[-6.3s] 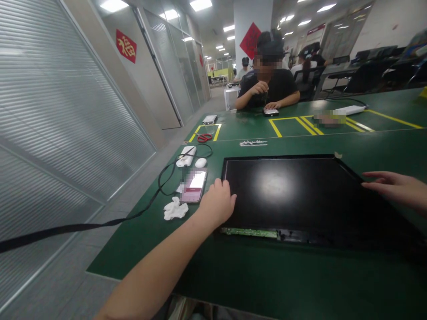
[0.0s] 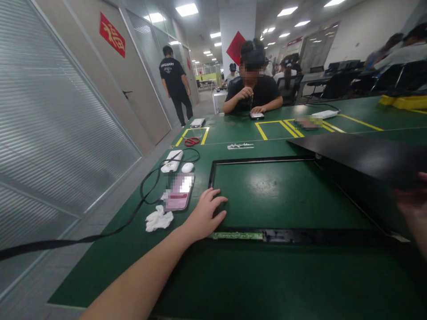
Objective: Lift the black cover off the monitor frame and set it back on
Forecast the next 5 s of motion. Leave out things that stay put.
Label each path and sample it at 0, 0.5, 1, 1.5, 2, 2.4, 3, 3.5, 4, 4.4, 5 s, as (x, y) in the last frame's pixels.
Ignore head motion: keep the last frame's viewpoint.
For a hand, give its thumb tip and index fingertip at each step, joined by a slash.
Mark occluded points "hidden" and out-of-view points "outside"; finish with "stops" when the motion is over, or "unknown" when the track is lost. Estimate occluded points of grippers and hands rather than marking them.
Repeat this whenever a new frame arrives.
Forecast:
black flat cover panel: hidden hidden (281, 180) (273, 185) (273, 186) (275, 188) (276, 192) stops
left hand: (224, 213)/(228, 203) (215, 198)/(217, 185) (203, 186)/(206, 174) (208, 189)/(205, 176) (211, 189)/(208, 176) (211, 190)/(210, 179) (215, 194)/(213, 184) (217, 198)/(216, 190) (219, 204)/(217, 191) stops

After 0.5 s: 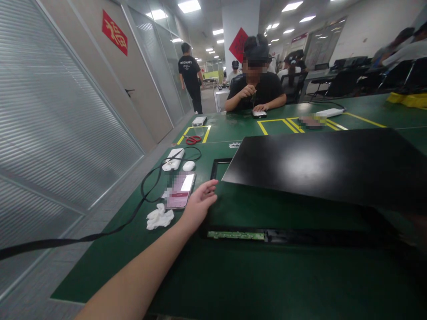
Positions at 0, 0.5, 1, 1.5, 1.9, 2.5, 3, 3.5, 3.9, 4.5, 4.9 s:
black flat cover panel: hidden (283, 180) (276, 184) (276, 185) (277, 188) (279, 191) stops
left hand: (216, 196)/(219, 184) (204, 184)/(207, 172) (209, 188)/(206, 174) (211, 188)/(209, 174) (212, 189)/(211, 178) (216, 193)/(214, 183) (218, 197)/(217, 188) (220, 203)/(218, 189) stops

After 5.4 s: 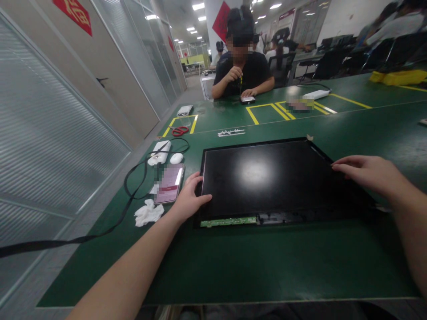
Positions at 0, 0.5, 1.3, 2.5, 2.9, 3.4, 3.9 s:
left hand: (209, 196)/(207, 181) (214, 197)/(213, 180) (215, 214)/(219, 199) (211, 216)/(221, 206) (211, 216)/(220, 205) (200, 191)/(206, 179) (201, 193)/(205, 190)
right hand: (333, 166)/(334, 168) (334, 167)/(333, 168) (338, 171)/(335, 166) (340, 173)/(333, 164) stops

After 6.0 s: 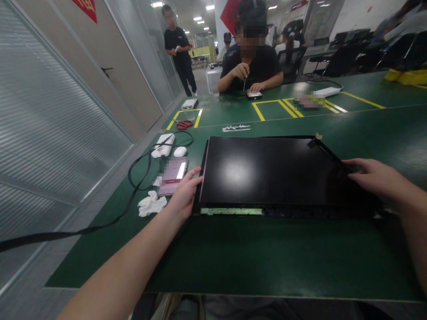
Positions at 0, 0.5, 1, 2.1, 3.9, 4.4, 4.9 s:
black flat cover panel: (277, 171) (276, 169) (272, 173) (271, 161) (393, 131) (397, 143) (395, 142)
left hand: (207, 178)/(201, 168) (213, 179)/(211, 168) (208, 180)/(205, 175) (210, 179)/(197, 168) (226, 225)/(235, 189) (227, 228)/(236, 194) (227, 227)/(236, 194)

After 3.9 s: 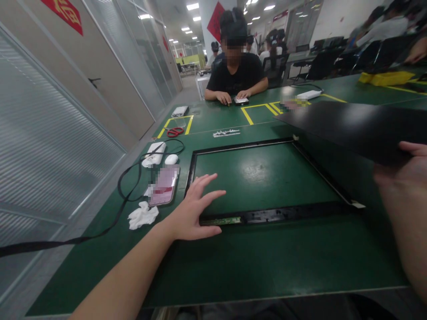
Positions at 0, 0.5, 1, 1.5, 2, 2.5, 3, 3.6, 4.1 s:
black flat cover panel: (364, 131) (369, 140) (367, 140) (365, 140) (364, 137) (315, 135) (275, 166) (260, 170) (249, 170)
left hand: (219, 231)/(226, 193) (220, 233)/(228, 199) (220, 233)/(228, 199) (221, 234)/(229, 201) (217, 211)/(224, 194) (197, 178)/(200, 173) (191, 177)/(197, 171) (193, 182)/(194, 165) (182, 177)/(183, 162)
right hand: (414, 140)/(402, 140) (412, 152)/(398, 147) unknown

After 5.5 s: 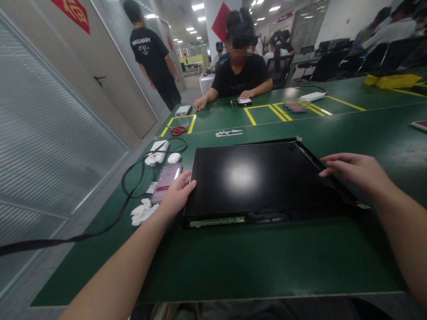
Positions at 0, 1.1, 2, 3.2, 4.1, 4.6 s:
left hand: (201, 183)/(200, 172) (196, 181)/(192, 167) (193, 180)/(191, 168) (198, 179)/(193, 166) (197, 183)/(196, 170) (194, 185)/(194, 170)
right hand: (325, 163)/(319, 163) (320, 171)/(316, 167) (320, 172)/(316, 166) (314, 174)/(315, 169) (321, 173)/(316, 169) (321, 172)/(314, 169)

